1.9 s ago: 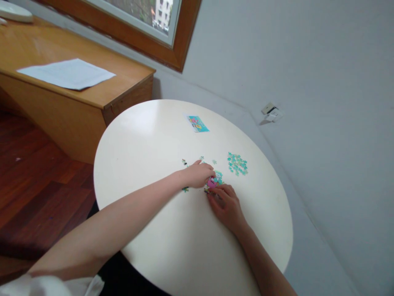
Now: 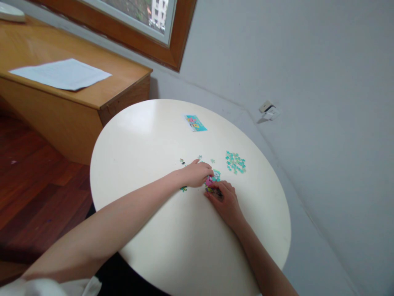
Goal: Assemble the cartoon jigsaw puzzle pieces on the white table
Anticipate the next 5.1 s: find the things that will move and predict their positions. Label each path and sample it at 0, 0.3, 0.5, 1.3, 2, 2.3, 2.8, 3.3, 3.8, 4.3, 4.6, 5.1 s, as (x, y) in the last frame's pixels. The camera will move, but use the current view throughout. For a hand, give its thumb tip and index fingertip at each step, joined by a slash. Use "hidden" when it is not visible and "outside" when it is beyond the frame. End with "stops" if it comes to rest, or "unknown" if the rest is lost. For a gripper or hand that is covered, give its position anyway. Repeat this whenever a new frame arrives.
left hand: (206, 178)/(213, 179) (206, 178)/(213, 179) (206, 177)/(213, 179) (206, 178)/(213, 178) (206, 177)/(213, 178) (206, 177)/(213, 178) (206, 177)/(213, 178) (206, 177)/(213, 179) (206, 177)/(213, 178) (202, 163)/(209, 164) (199, 158)/(205, 162) (198, 157)/(203, 160)
right hand: (206, 191)/(209, 187) (207, 190)/(208, 187) (207, 190)/(209, 187) (212, 190)/(208, 188) (211, 190)/(209, 190) (211, 191)/(208, 190) (211, 191)/(208, 190) (210, 191)/(207, 191) (212, 191)/(208, 189) (209, 189)/(206, 176) (213, 186)/(213, 170) (218, 184)/(220, 169)

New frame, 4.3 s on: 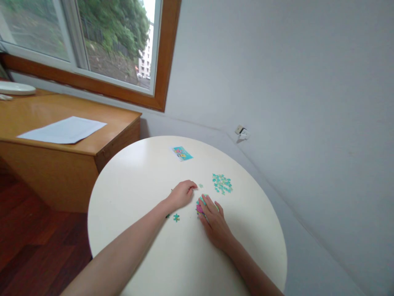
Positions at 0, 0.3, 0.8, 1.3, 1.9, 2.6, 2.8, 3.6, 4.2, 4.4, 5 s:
small turquoise jigsaw piece: hidden hidden hidden hidden hidden hidden hidden (185, 186) (186, 184) (194, 187) (208, 207)
left hand: (191, 189)/(198, 189) (188, 185)/(194, 188) (187, 184)/(192, 187) (186, 184)/(190, 187) (183, 184)/(188, 185) (185, 189)/(191, 180) (187, 189)/(192, 188) (185, 189)/(186, 188) (186, 190)/(186, 188) (195, 189)/(193, 190) (207, 208)/(207, 210)
right hand: (201, 214)/(196, 201) (204, 211)/(201, 195) (208, 207)/(207, 192) (224, 199)/(220, 192) (223, 200)/(217, 193) (222, 203)/(216, 193) (223, 203)/(217, 194) (223, 203)/(217, 194) (222, 203)/(216, 195) (223, 204)/(216, 197) (209, 210)/(209, 215)

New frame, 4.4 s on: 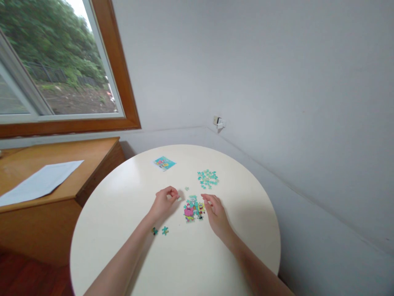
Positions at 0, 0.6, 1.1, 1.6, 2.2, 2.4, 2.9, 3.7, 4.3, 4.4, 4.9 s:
green jigsaw piece: (165, 231) (165, 231) (165, 231) (165, 231) (165, 231) (165, 231) (165, 231) (165, 231) (165, 231) (165, 231) (165, 210)
small turquoise jigsaw piece: (177, 194) (195, 208) (196, 210) (196, 212) (195, 213) (195, 213) hidden hidden hidden hidden hidden
left hand: (178, 195)/(177, 197) (194, 209)/(194, 212) (193, 213)/(193, 215) (188, 216)/(191, 218) (189, 217)/(192, 218) (190, 216)/(192, 218) (181, 197)/(182, 199) (174, 195)/(176, 196) (162, 216)/(157, 202) (166, 228)/(158, 208) (172, 206)/(163, 193)
right hand: (206, 200)/(200, 196) (197, 211)/(197, 216) (199, 215)/(198, 219) (199, 214)/(199, 220) (198, 215)/(198, 221) (200, 211)/(201, 218) (195, 214)/(191, 200) (192, 219)/(189, 206) (188, 220)/(190, 200) (186, 218)/(187, 199) (176, 202)/(182, 187)

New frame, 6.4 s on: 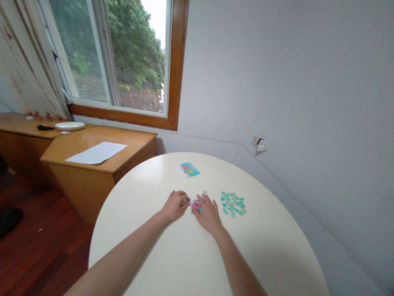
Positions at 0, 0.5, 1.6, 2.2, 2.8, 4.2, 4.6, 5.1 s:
left hand: (188, 203)/(190, 202) (189, 203)/(190, 202) (188, 203)/(189, 202) (188, 203)/(190, 203) (188, 203)/(190, 203) (188, 203)/(189, 204) (190, 208)/(193, 208) (187, 210)/(192, 209)
right hand: (194, 207)/(197, 196) (194, 208)/(196, 197) (193, 209)/(193, 199) (193, 209)/(193, 199) (193, 209)/(193, 199) (193, 207)/(190, 205) (195, 207)/(191, 205) (199, 204)/(194, 196)

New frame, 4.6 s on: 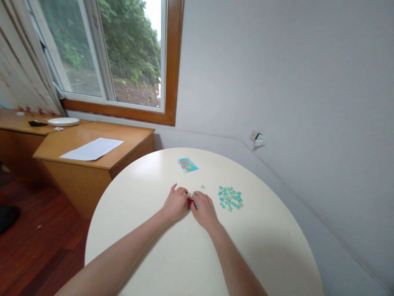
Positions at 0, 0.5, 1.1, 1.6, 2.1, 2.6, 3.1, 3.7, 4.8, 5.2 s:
left hand: (187, 203)/(190, 203) (184, 204)/(189, 204) (172, 188)/(177, 187) (176, 195)/(178, 192) (176, 195)/(179, 195) (178, 197)/(178, 196) (179, 197)/(179, 197) (178, 197)/(179, 196) (178, 194)/(181, 195) (183, 192)/(184, 194)
right hand: (192, 201)/(188, 200) (196, 199)/(191, 191) (201, 197)/(201, 187) (201, 197)/(201, 188) (201, 197)/(199, 189) (201, 197)/(199, 190) (201, 197)/(198, 191) (201, 197)/(198, 192) (198, 199)/(194, 194) (198, 201)/(188, 195)

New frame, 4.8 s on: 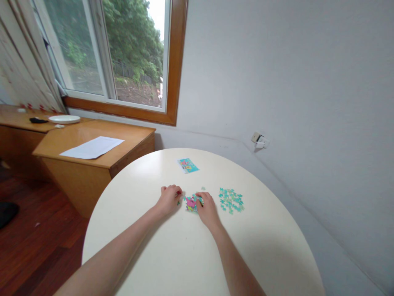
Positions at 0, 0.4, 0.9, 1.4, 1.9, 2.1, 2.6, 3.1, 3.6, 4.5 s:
left hand: (178, 195)/(182, 196) (183, 193)/(185, 195) (184, 197)/(185, 198) (185, 197)/(185, 199) (184, 197)/(185, 199) (184, 197)/(185, 199) (183, 197)/(185, 201) (184, 198)/(185, 201) (182, 206)/(186, 206) (181, 206)/(184, 207)
right hand: (199, 200)/(194, 195) (198, 203)/(189, 197) (196, 204)/(189, 198) stops

